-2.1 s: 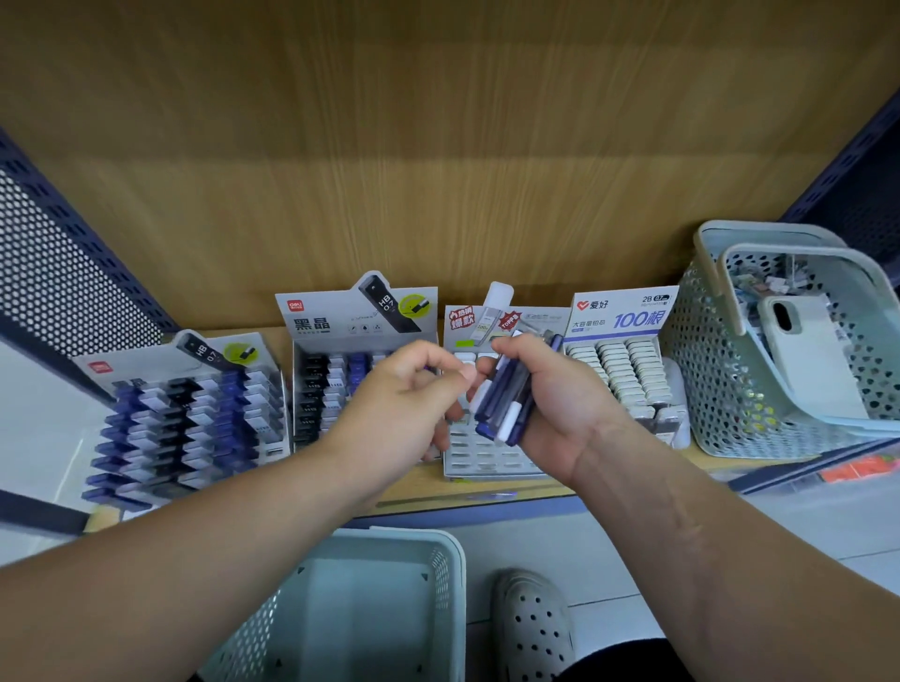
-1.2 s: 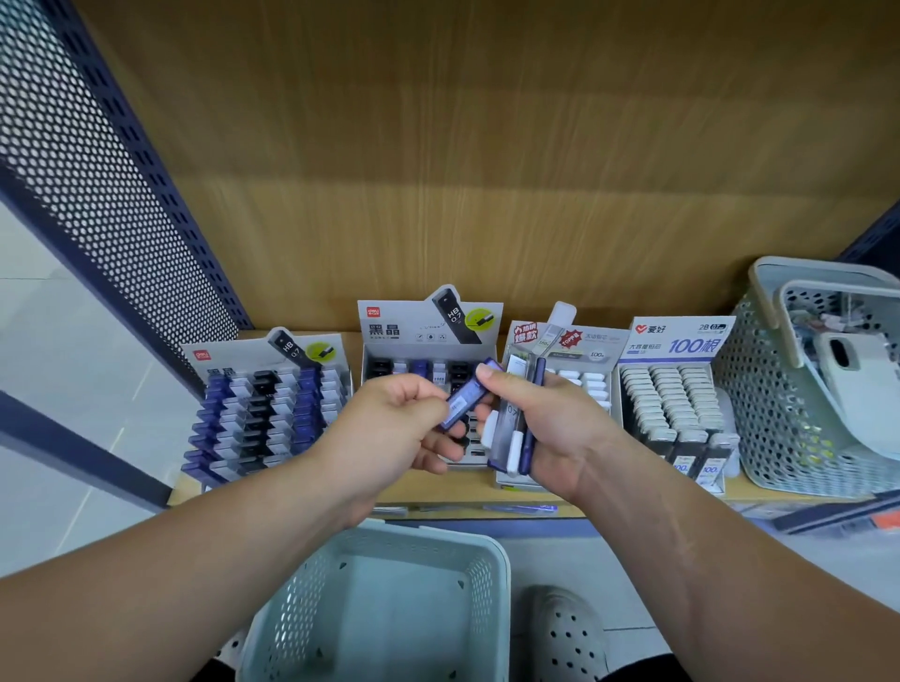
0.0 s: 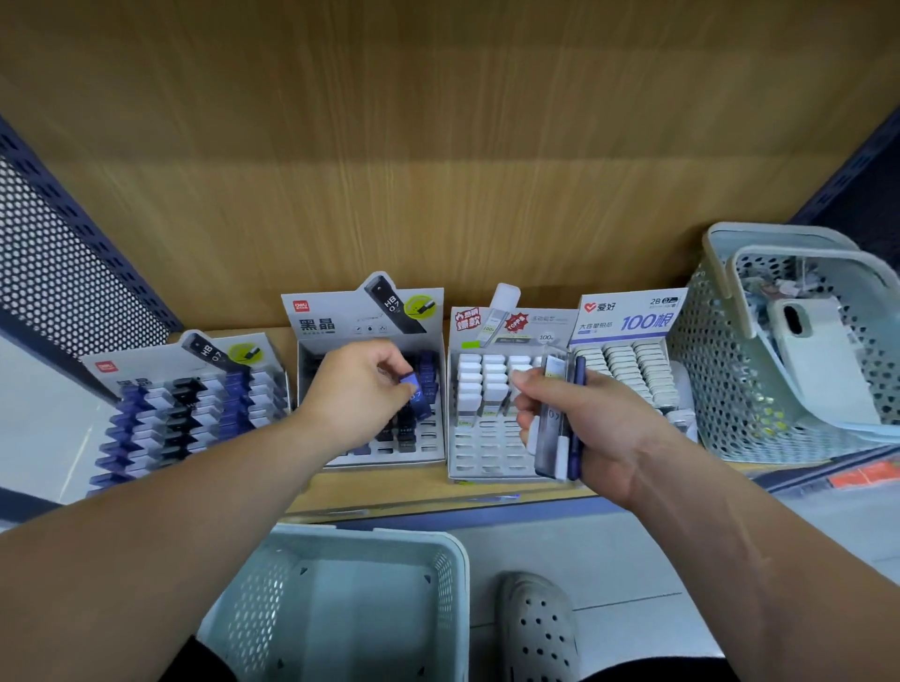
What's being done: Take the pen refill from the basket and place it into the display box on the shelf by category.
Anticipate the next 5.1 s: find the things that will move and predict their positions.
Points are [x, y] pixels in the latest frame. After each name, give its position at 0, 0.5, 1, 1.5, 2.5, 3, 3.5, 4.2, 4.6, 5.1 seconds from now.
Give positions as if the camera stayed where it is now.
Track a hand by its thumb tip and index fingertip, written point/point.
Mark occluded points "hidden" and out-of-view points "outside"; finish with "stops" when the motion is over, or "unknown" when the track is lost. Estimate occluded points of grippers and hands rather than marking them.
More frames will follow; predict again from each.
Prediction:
light grey HB refill case: [550, 419] [563, 403] [558, 403] [533, 388] [390, 397] [361, 368] [375, 428] [376, 436] [380, 433] [383, 435]
clear refill case with white cap: hidden hidden hidden hidden [435, 394] [433, 392] [444, 415] [492, 406] [497, 406] [500, 405]
clear refill case with white cap: hidden hidden hidden hidden [449, 411] [452, 406] [462, 430] [509, 424] [512, 425] [517, 425]
blue pencil lead refill case: hidden hidden hidden hidden [432, 438] [430, 435] [446, 458] [494, 453] [497, 453] [502, 453]
left hand: [409, 384]/[407, 382] [418, 399]/[418, 397] [423, 392]/[426, 397] [509, 383]/[501, 406] [358, 397]/[360, 381] [337, 366]/[327, 358] [382, 411]/[390, 389] [377, 428]/[374, 431] stops
right hand: [508, 380]/[517, 383] [529, 365]/[538, 365] [522, 366]/[528, 362] [513, 333]/[519, 348] [397, 368]/[409, 360] [406, 352]/[406, 353] [409, 394]/[413, 383] [463, 389]/[470, 383] [467, 386]/[474, 381] [471, 385]/[477, 379]

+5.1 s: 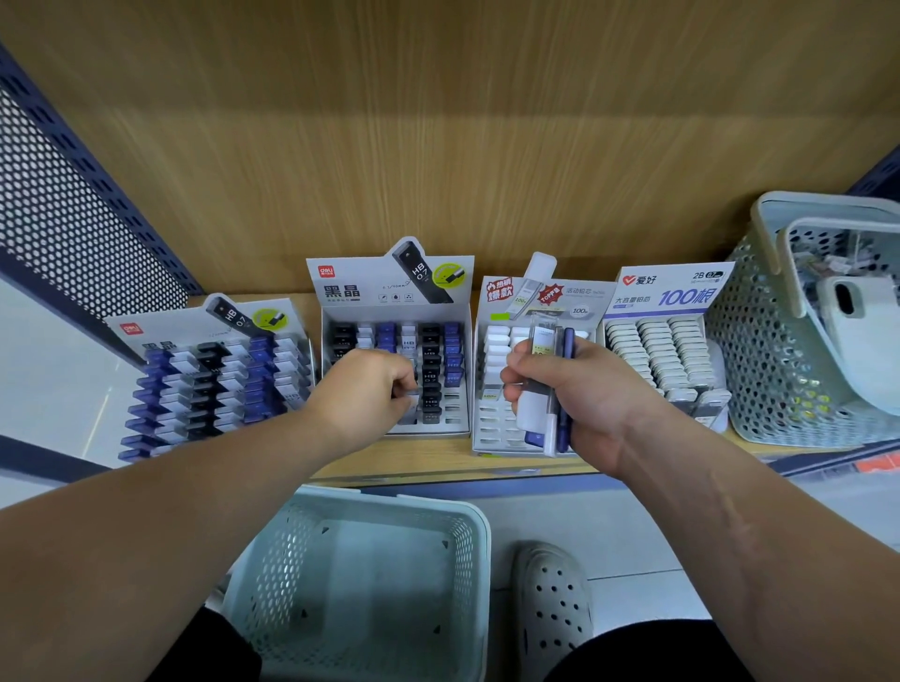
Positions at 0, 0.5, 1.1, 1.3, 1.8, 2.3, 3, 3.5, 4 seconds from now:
clear refill case with white cap: [536, 380] [537, 379] [542, 370] [545, 361] [559, 370] [596, 346] [537, 383] [529, 382] [529, 380]
clear refill case with white cap: [553, 401] [554, 397] [559, 387] [560, 383] [575, 402] [667, 426] [754, 405] [761, 420] [740, 402]
blue pencil lead refill case: hidden hidden hidden hidden hidden [685, 408] [765, 412] [775, 423] [761, 403]
blue pencil lead refill case: [536, 429] [537, 427] [536, 416] [534, 407] [557, 418] [653, 431] [729, 419] [734, 432] hidden
left hand: [408, 396]/[406, 400] [411, 394]/[408, 402] [417, 404]/[399, 406] [504, 375]/[491, 395] [530, 398]/[525, 387] [567, 346]/[565, 325] [535, 367]/[538, 368] [519, 362]/[525, 367] [533, 382]/[531, 360]
right hand: [505, 358]/[512, 353] [507, 357]/[515, 351] [519, 336]/[517, 336] [528, 327]/[525, 326] [548, 340]/[541, 348] [631, 357]/[623, 359] [732, 334]/[734, 342] [736, 347]/[730, 351] [746, 316]/[751, 359]

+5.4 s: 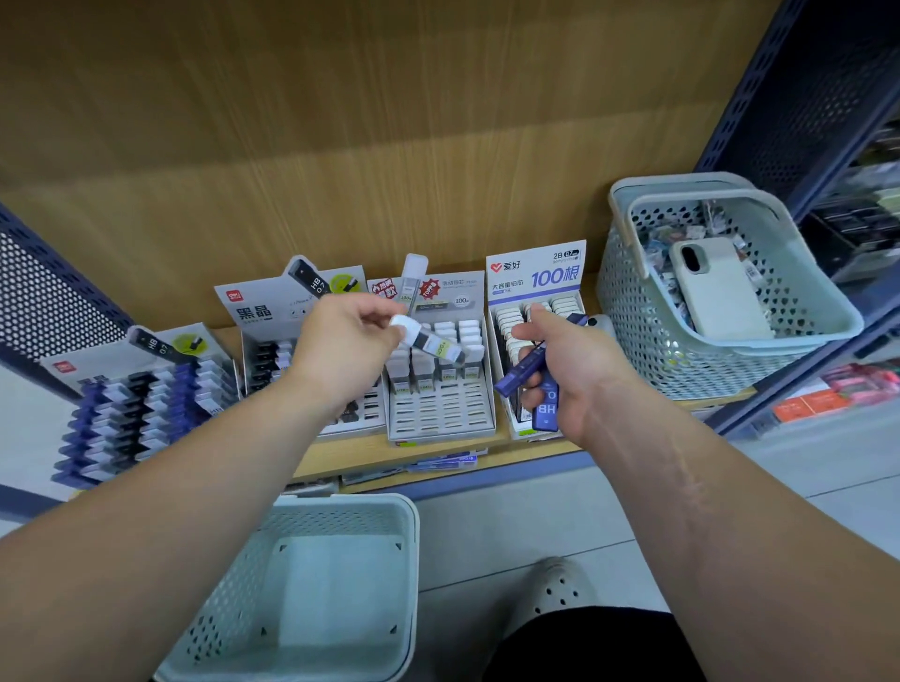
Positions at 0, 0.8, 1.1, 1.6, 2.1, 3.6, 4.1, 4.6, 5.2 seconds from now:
clear refill case with white cap: [429, 342] [448, 366] [452, 368] hidden hidden hidden hidden hidden hidden
blue pencil lead refill case: [536, 360] [549, 350] [545, 343] [443, 362] [170, 412] [164, 448] [174, 446] [177, 446] [190, 449]
blue pencil lead refill case: [547, 398] [558, 390] [557, 387] [477, 405] [299, 431] [329, 377] [343, 378] [346, 374] [342, 352]
left hand: [399, 325]/[408, 312] [435, 354]/[438, 363] [441, 367]/[450, 358] [394, 400]/[418, 399] [124, 439]/[129, 421] [144, 442]/[146, 447] [158, 435]/[164, 440] [165, 435]/[170, 438] [156, 471]/[158, 470]
right hand: [528, 309]/[513, 339] [548, 299]/[529, 330] [538, 290]/[527, 327] [409, 330]/[433, 347] [210, 384]/[214, 379] [309, 348]/[294, 344] [327, 356]/[315, 357] [331, 356]/[327, 351] [335, 343]/[320, 338]

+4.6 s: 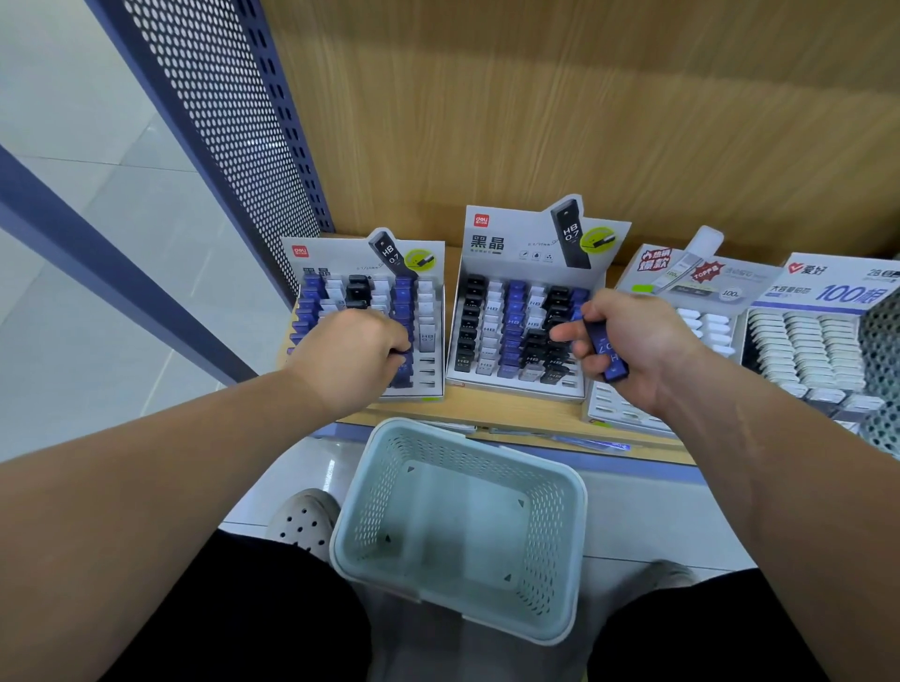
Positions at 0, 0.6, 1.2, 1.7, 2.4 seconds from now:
blue pencil lead refill case: [603, 346] [601, 320] [637, 352] [607, 346] [576, 351]
left hand: [395, 353]/[395, 356] [368, 382]/[377, 384] [492, 354]/[477, 307] [475, 379]/[475, 308] [476, 378]/[478, 305]
right hand: [590, 322]/[585, 314] [597, 309]/[576, 297] [651, 354]/[644, 334] [621, 339]/[608, 330] [606, 348]/[577, 339]

